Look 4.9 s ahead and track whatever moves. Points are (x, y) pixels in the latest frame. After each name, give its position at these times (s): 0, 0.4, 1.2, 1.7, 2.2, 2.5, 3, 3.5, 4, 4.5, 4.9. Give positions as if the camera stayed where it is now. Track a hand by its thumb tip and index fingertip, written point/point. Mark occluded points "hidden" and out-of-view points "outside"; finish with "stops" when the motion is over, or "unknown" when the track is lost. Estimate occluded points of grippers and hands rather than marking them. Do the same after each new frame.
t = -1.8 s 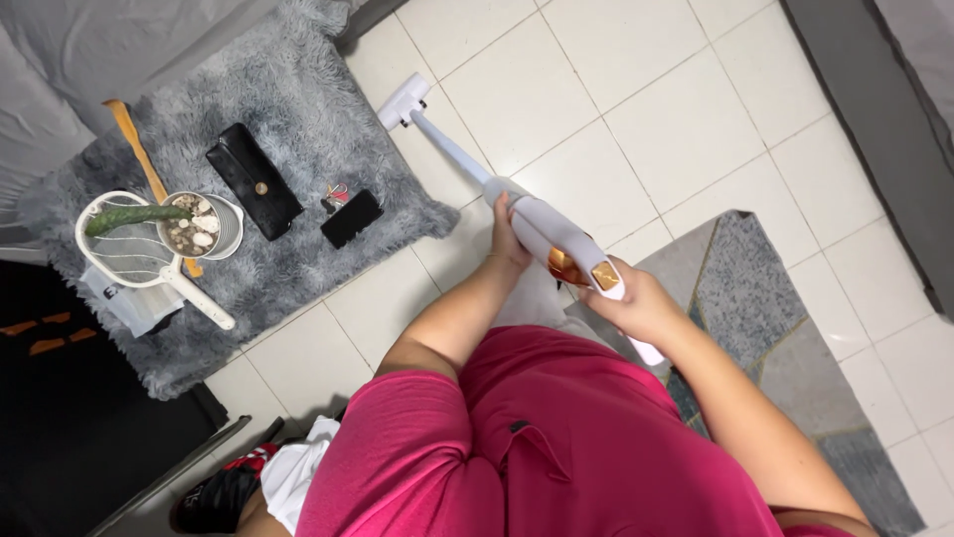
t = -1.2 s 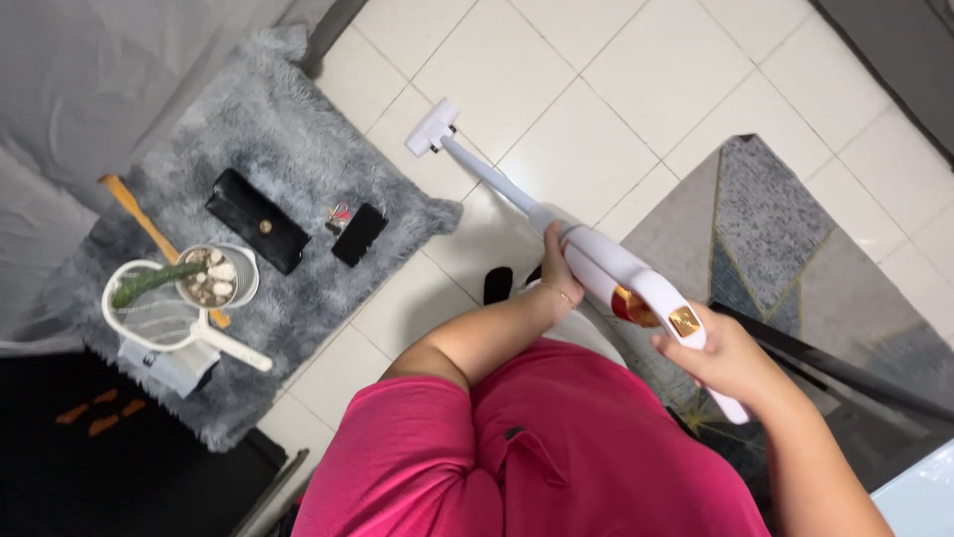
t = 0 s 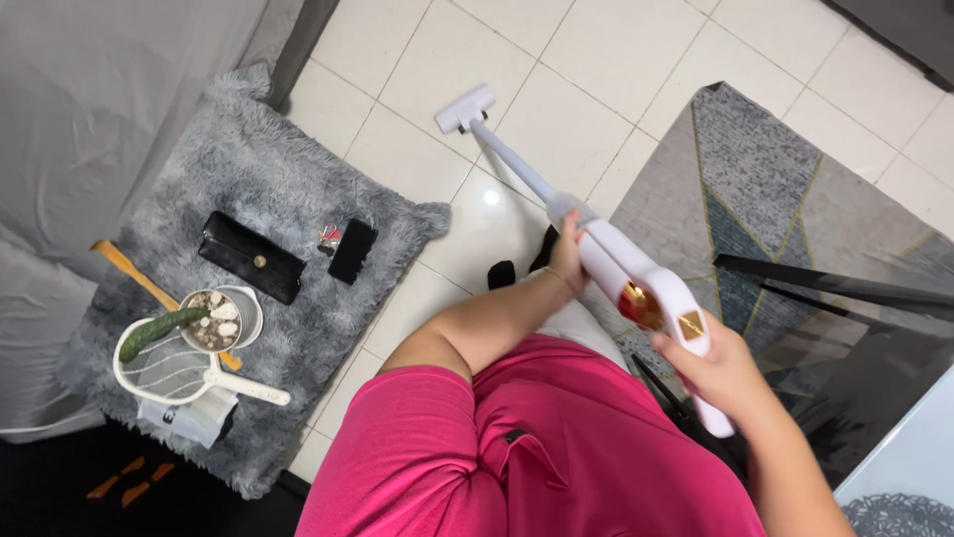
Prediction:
white and gold stick vacuum cleaner: (595, 240) (610, 256) (644, 301) (650, 293) (688, 363) (693, 370) (696, 315) (721, 372) (751, 284) (792, 156) (839, 87)
left hand: (574, 211)/(606, 227) (588, 224)/(617, 240) (625, 263)/(653, 287) (640, 249)/(662, 274) (671, 317)/(694, 347) (678, 320)/(698, 349) (684, 265)/(691, 291) (708, 319)/(716, 344) (741, 240)/(743, 270) (782, 125)/(778, 158) (823, 62)/(815, 100)
right hand: (657, 339)/(665, 329) (668, 363)/(676, 353) (695, 426)/(702, 414) (671, 402)/(677, 393) (726, 495)/(731, 480) (721, 497)/(725, 489) (709, 418)/(713, 408) (738, 489)/(741, 477) (761, 380)/(763, 370) (804, 232)/(803, 233) (861, 146)/(854, 153)

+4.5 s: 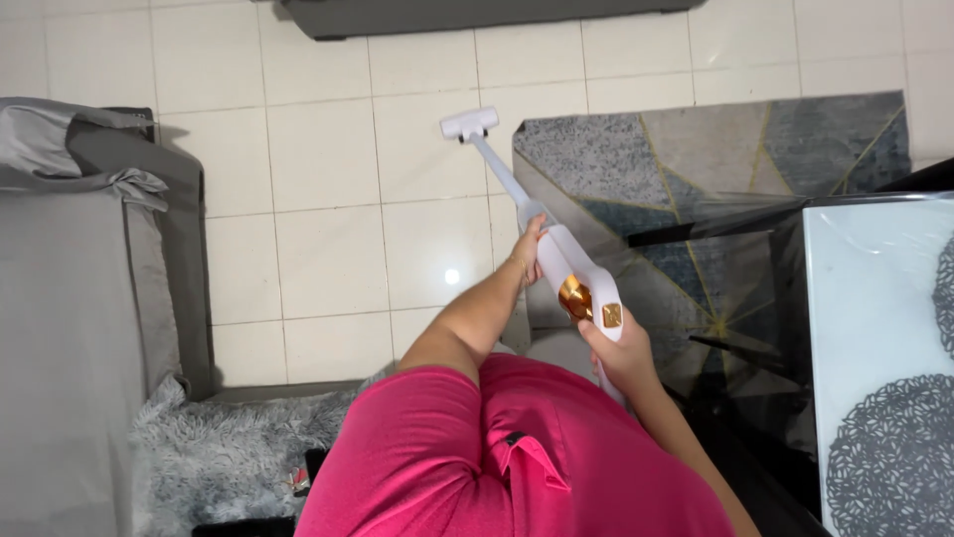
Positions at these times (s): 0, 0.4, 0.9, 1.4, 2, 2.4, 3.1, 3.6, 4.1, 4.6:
white and gold stick vacuum cleaner: (555, 246) (547, 180) (555, 85) (535, 64) (456, 52) (426, 53) (493, 80) (530, 90) (534, 78) (554, 106)
left hand: (543, 211)/(563, 228) (535, 152)/(555, 173) (538, 69)/(559, 91) (520, 49)/(540, 72) (445, 44)/(470, 66) (416, 45)/(439, 68) (487, 67)/(509, 90) (529, 78)/(549, 106) (535, 60)/(549, 91) (551, 87)/(563, 118)
right hand: (583, 326)/(589, 319) (571, 244)/(576, 242) (588, 129)/(590, 128) (571, 108)/(575, 109) (482, 85)/(490, 86) (448, 81)/(455, 80) (507, 128)/(516, 123) (538, 136)/(550, 134) (534, 125)/(545, 126) (553, 156)/(563, 155)

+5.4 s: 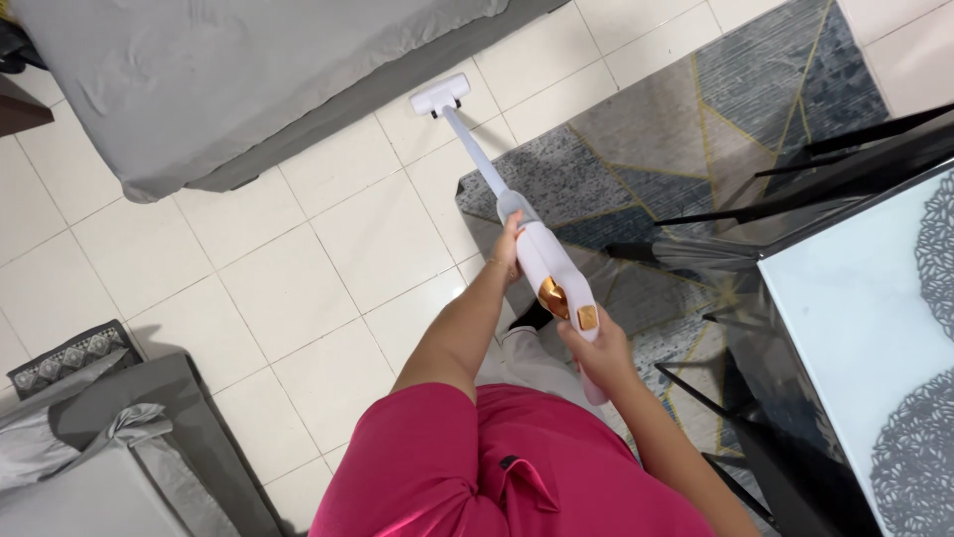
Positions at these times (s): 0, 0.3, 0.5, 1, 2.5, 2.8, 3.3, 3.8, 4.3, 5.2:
white and gold stick vacuum cleaner: (534, 243) (569, 248) (582, 242) (621, 243) (661, 221) (683, 278) (678, 352) (647, 378) (591, 422) (594, 480)
left hand: (518, 207)/(543, 225) (549, 216)/(576, 233) (560, 209)/(588, 226) (597, 206)/(622, 226) (634, 190)/(658, 210) (652, 240)/(675, 257) (647, 303)/(669, 317) (622, 326)/(646, 343) (572, 366)/(593, 382) (576, 418)/(599, 434)
right hand: (562, 327)/(569, 314) (607, 334)/(613, 309) (619, 329)/(623, 308) (665, 331)/(669, 305) (709, 306)/(710, 284) (740, 374)/(740, 353) (733, 462)/(734, 437) (693, 497)/(696, 470) outside/(632, 524) outside

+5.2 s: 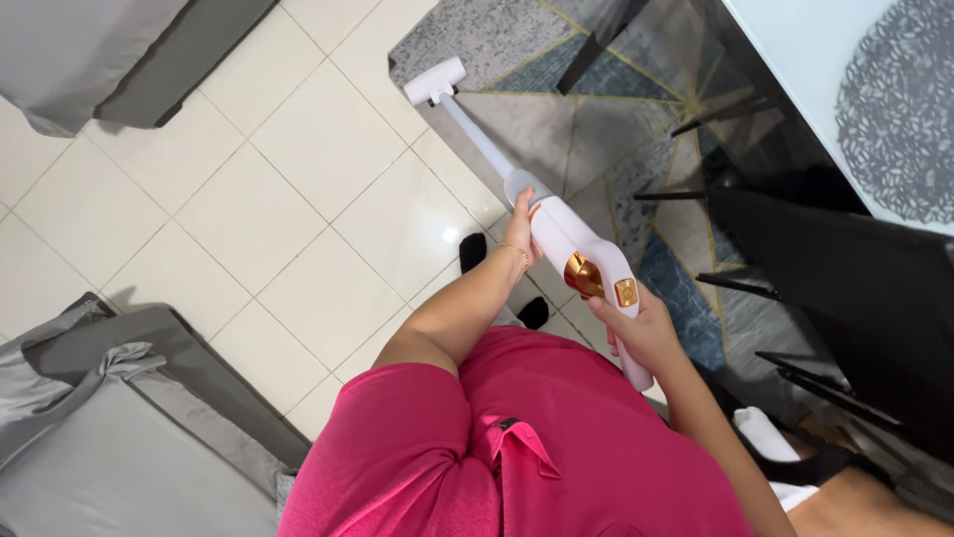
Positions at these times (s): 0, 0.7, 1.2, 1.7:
white and gold stick vacuum cleaner: (552, 221) (591, 270) (584, 276) (595, 282)
left hand: (529, 187)/(558, 202) (566, 230)/(595, 244) (558, 235)/(582, 248) (569, 238)/(594, 253)
right hand: (594, 303)/(600, 295) (643, 358)/(649, 348) (639, 369)/(647, 364) (641, 382)/(644, 384)

